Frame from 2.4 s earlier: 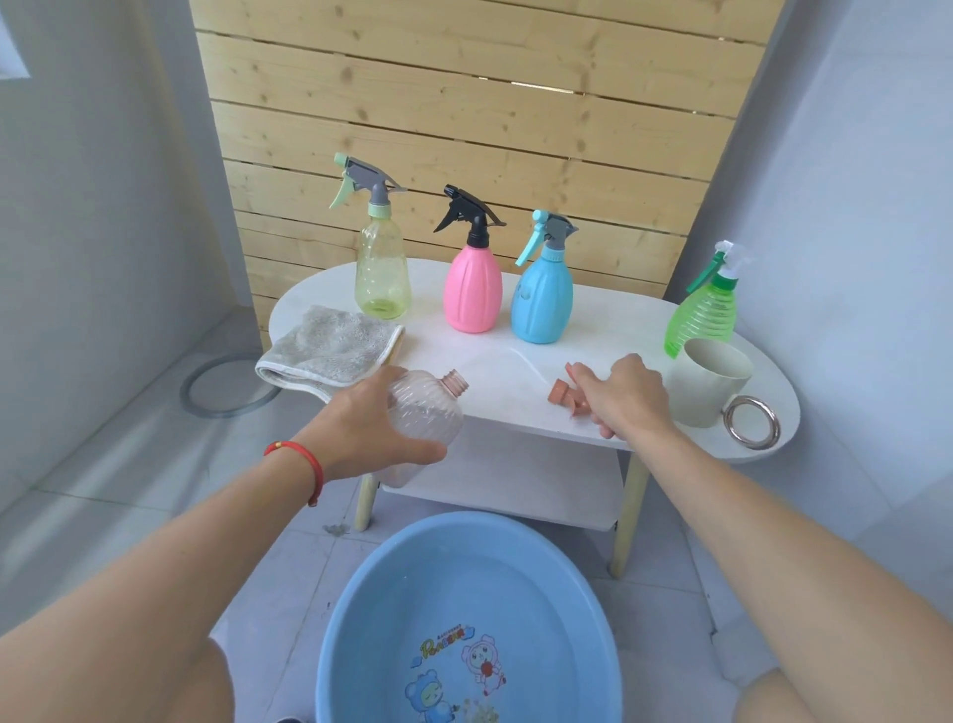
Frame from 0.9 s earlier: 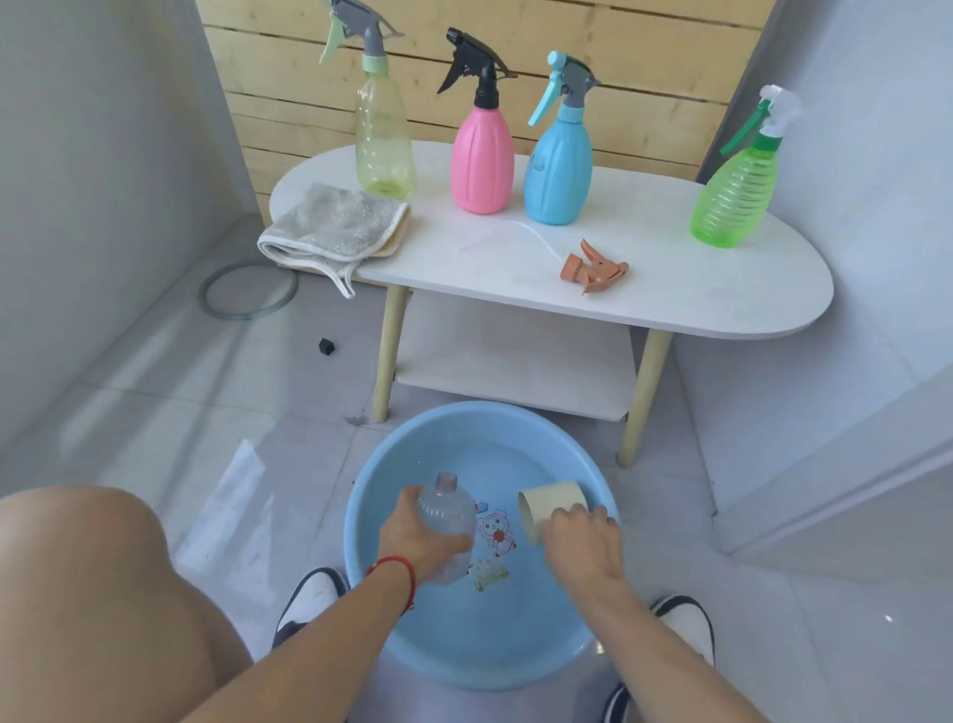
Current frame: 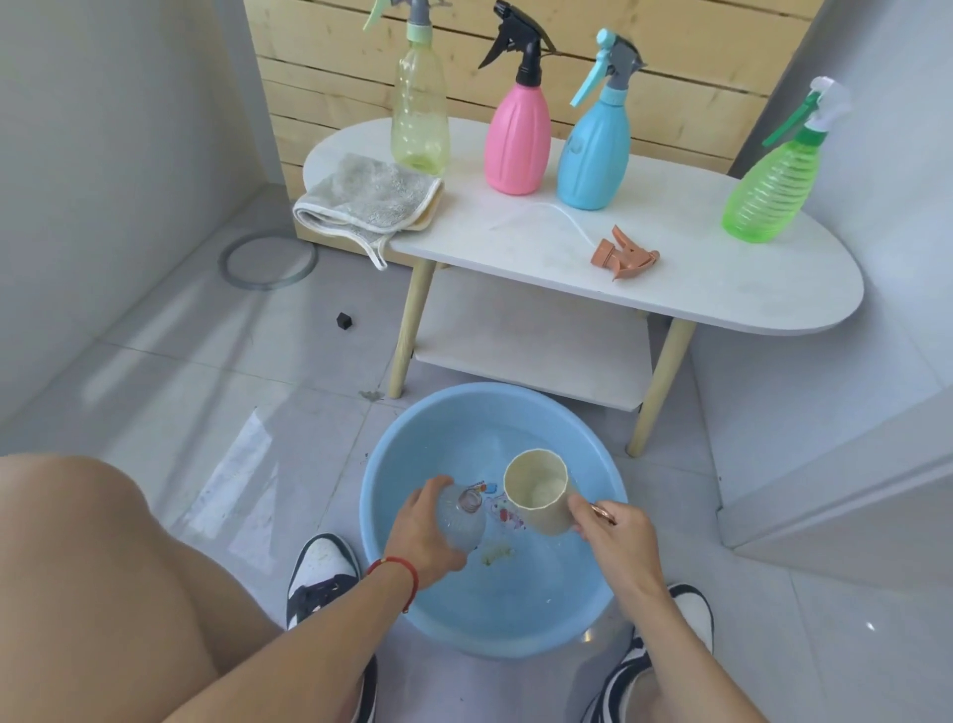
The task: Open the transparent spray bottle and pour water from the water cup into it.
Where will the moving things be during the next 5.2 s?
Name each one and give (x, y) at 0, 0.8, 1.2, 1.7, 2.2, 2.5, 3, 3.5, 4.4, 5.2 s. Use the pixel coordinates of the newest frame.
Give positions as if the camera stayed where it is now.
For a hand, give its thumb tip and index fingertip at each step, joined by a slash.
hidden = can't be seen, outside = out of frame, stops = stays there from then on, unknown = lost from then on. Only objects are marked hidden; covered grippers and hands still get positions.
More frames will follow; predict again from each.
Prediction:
transparent ribbed spray bottle: (460, 516) (472, 511) (475, 513) (478, 518) (482, 524) (485, 528) (478, 520) (453, 510) (477, 516) (480, 519)
cream cup with ring handle: (541, 489) (534, 470) (541, 469) (545, 469) (547, 464) (542, 466) (556, 471) (521, 519) (533, 472) (533, 473)
left hand: (463, 558)/(455, 483) (481, 555)/(465, 476) (480, 557)/(465, 478) (483, 559)/(469, 482) (486, 563)/(474, 486) (490, 567)/(480, 488) (488, 562)/(467, 489) (471, 544)/(433, 481) (490, 554)/(469, 482) (490, 556)/(471, 484)
right hand: (566, 499)/(611, 537) (562, 489)/(605, 519) (563, 489)/(603, 516) (566, 491)/(591, 518) (566, 478)/(578, 507) (564, 484)/(575, 515) (564, 492)/(568, 517) (534, 542)/(527, 559) (568, 489)/(603, 520) (563, 483)/(578, 519)

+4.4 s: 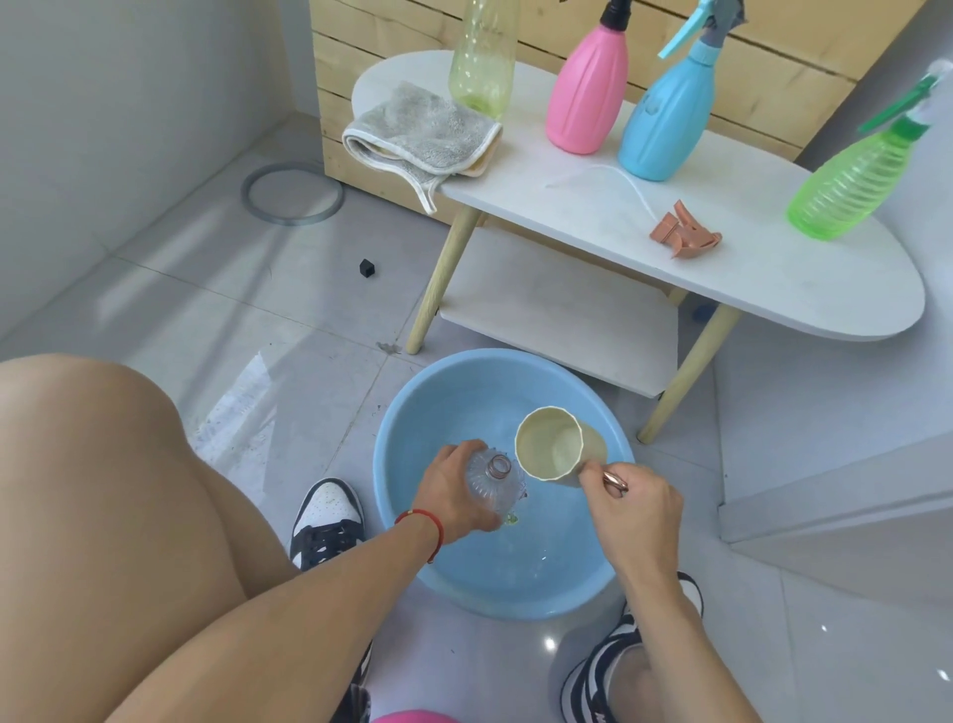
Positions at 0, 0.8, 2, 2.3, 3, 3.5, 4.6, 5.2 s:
transparent ribbed spray bottle: (491, 482) (494, 485) (498, 496) (495, 497) (472, 483) (474, 483) (487, 492) (490, 496)
cream cup with ring handle: (558, 446) (562, 447) (566, 433) (561, 439) (534, 492) (567, 459) (556, 453) (563, 448)
left hand: (502, 520)/(486, 447) (501, 522)/(488, 450) (502, 533)/(495, 457) (501, 536)/(487, 462) (489, 519)/(468, 457) (484, 523)/(468, 457) (494, 529)/(480, 458) (497, 536)/(484, 463)
right hand: (592, 468)/(629, 502) (593, 461)/(607, 498) (598, 458)/(604, 493) (592, 466)/(596, 496) (545, 510)/(535, 535) (600, 489)/(589, 510) (584, 483)/(602, 508) (593, 469)/(598, 502)

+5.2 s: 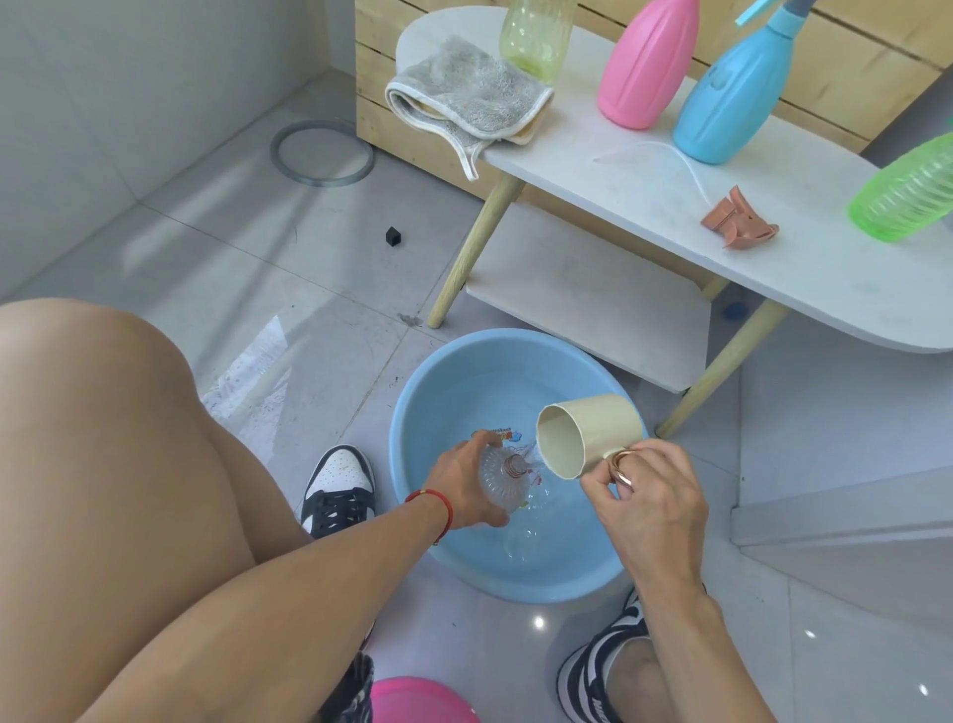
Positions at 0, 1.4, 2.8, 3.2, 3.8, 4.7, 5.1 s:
cream cup with ring handle: (588, 435) (590, 482) (581, 436) (584, 435) (588, 427) (574, 421) (589, 421)
right hand: (617, 460)/(620, 494) (594, 542)/(591, 546) (604, 468)/(629, 494) (611, 461)/(626, 488) (621, 452)/(622, 485) (612, 455)/(612, 483) (617, 451)/(628, 489)

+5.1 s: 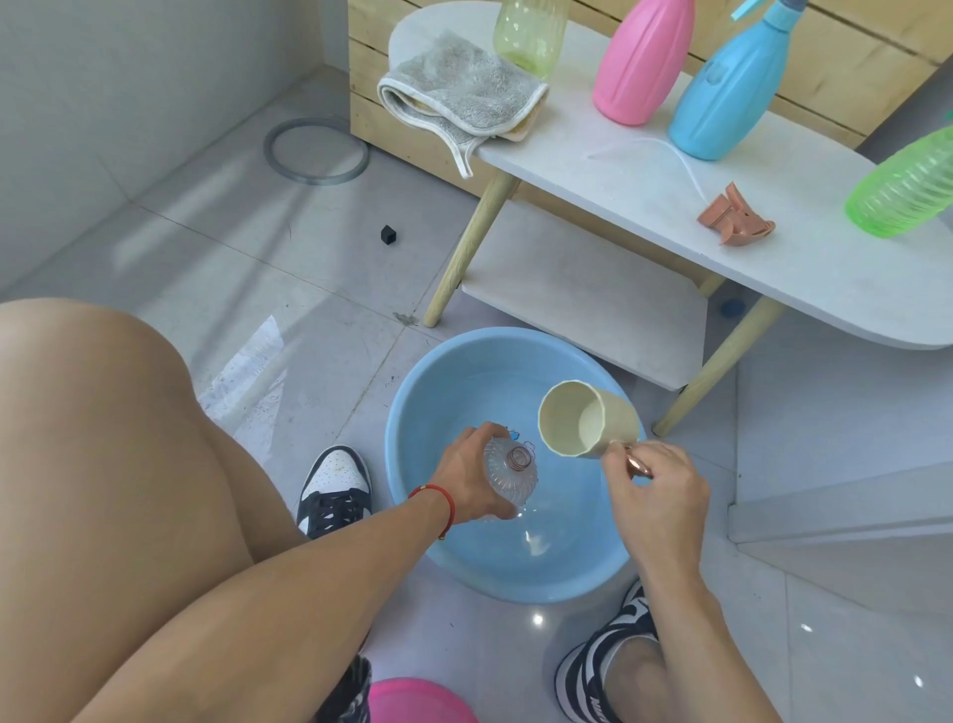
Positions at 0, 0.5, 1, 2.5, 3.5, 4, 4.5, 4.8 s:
transparent ribbed spray bottle: (509, 471) (523, 410) (603, 293) (529, 251) (585, 270) (574, 279) (579, 274) (579, 272)
copper-pink spray head with tube: (736, 218) (736, 218) (736, 218) (799, 213) (659, 217) (650, 229) (658, 237) (657, 235)
cream cup with ring handle: (585, 420) (713, 326) (855, 238) (882, 233) stops
left hand: (517, 511)/(509, 436) (553, 436)/(529, 366) (658, 314)/(639, 232) (585, 262)/(554, 191) (616, 302)/(623, 209) (603, 309)/(606, 227) (604, 308)/(609, 220) (602, 307)/(611, 218)
right hand: (614, 450)/(625, 489) (802, 352)/(779, 401) outside/(905, 280) (791, 209)/(781, 179) (645, 231)/(660, 202) (608, 205)/(665, 248) (633, 229)/(669, 240) (644, 232)/(679, 233)

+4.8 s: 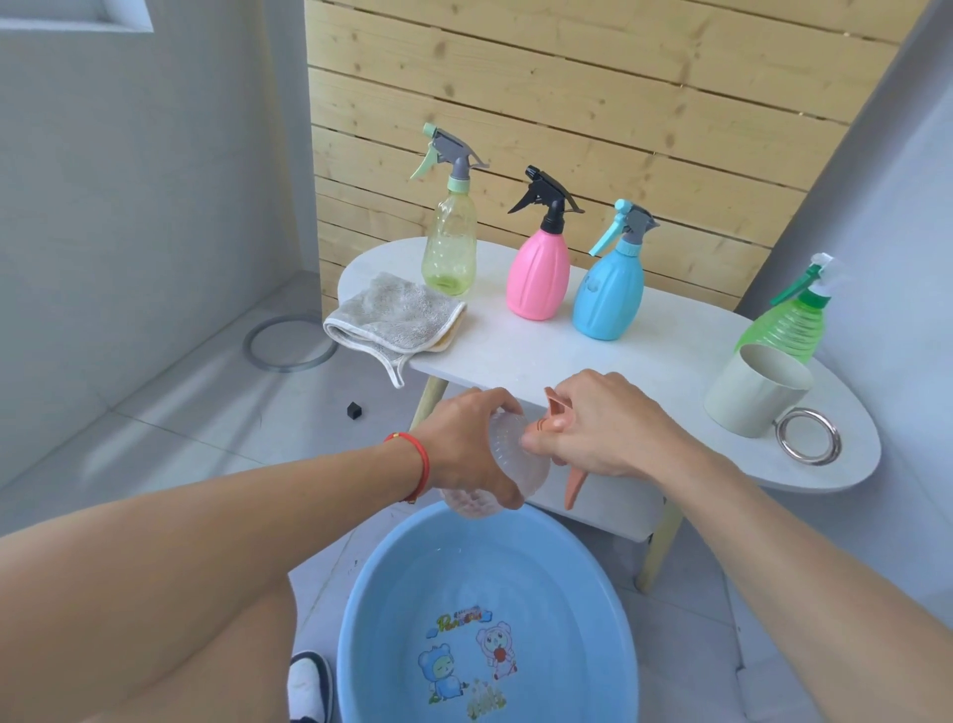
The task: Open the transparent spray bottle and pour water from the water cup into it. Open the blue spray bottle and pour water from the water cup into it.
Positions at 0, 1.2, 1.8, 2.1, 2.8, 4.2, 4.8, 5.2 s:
transparent ribbed spray bottle: (503, 461) (668, 371) (689, 307) (687, 317) (687, 328) stops
copper-pink spray head with tube: (560, 426) (696, 291) (717, 244) (713, 259) hidden (720, 268) stops
blue spray bottle: (609, 294) (609, 294) (609, 294) (609, 294) (609, 294) (487, 377) (474, 404) (420, 404)
gray and blue spray head: (631, 221) (631, 221) (631, 221) (631, 221) (631, 221) (589, 361) (581, 375) (650, 381)
left hand: (521, 498)/(521, 414) (678, 379)/(659, 298) (572, 303)/(557, 286) (554, 281)/(543, 269) (554, 304)/(545, 290) (513, 410)/(517, 345) (495, 435)/(499, 374) (457, 419)/(435, 362)
right hand: (542, 432)/(571, 431) (644, 401)/(661, 307) (664, 312)/(718, 284) (661, 324)/(717, 292) (685, 237)/(684, 197) (600, 360)/(605, 344) (598, 373)/(609, 342) (661, 375)/(669, 354)

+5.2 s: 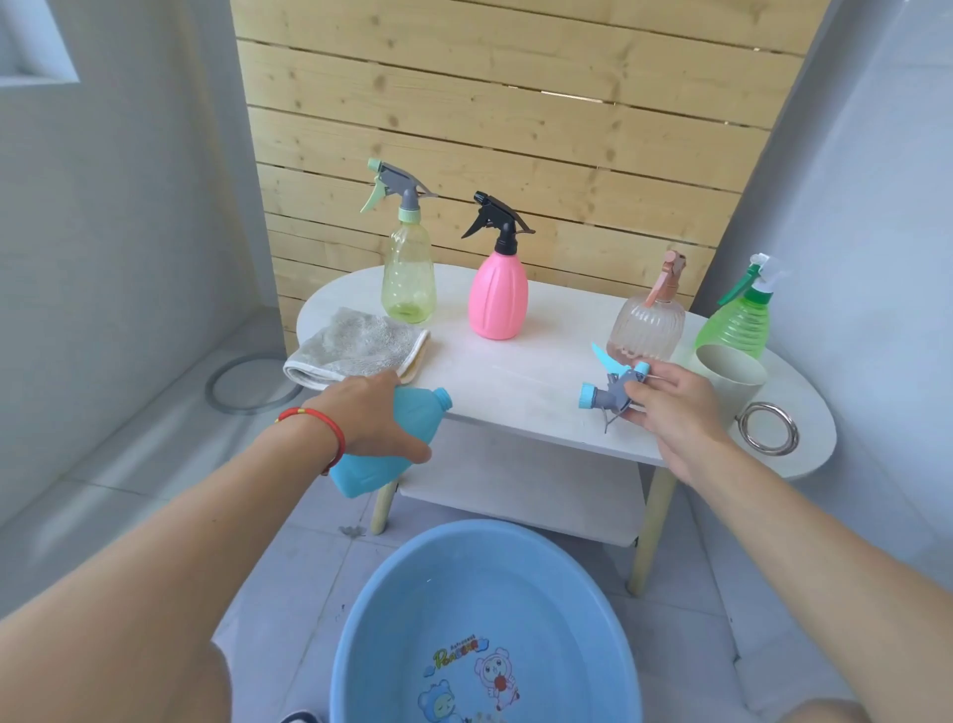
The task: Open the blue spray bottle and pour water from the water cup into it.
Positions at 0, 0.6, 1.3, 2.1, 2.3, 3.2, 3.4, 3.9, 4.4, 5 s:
cream cup with ring handle: (725, 380) (704, 388) (759, 387) (553, 658) (529, 683) (538, 635) (540, 633) (536, 648) (552, 645) (563, 643)
blue spray bottle: (392, 437) (432, 449) (476, 513) (422, 684) (423, 694) (460, 699) (458, 697) (465, 699) (472, 705) (478, 718)
gray and blue spray head: (615, 391) (606, 408) stops
left hand: (428, 453)/(401, 396) (471, 467)/(461, 418) (517, 540)/(507, 483) (452, 703)/(415, 649) (453, 708)/(417, 653) outside/(464, 667) outside/(462, 663) outside/(469, 668) outside/(475, 666) outside/(477, 676)
right hand: (625, 384)/(630, 363) (720, 364)/(739, 350) (808, 431)/(807, 468) (576, 721)/(558, 716) outside (577, 673)/outside (578, 673)/(593, 708) (571, 679)/outside (583, 686)/outside (586, 674)/outside

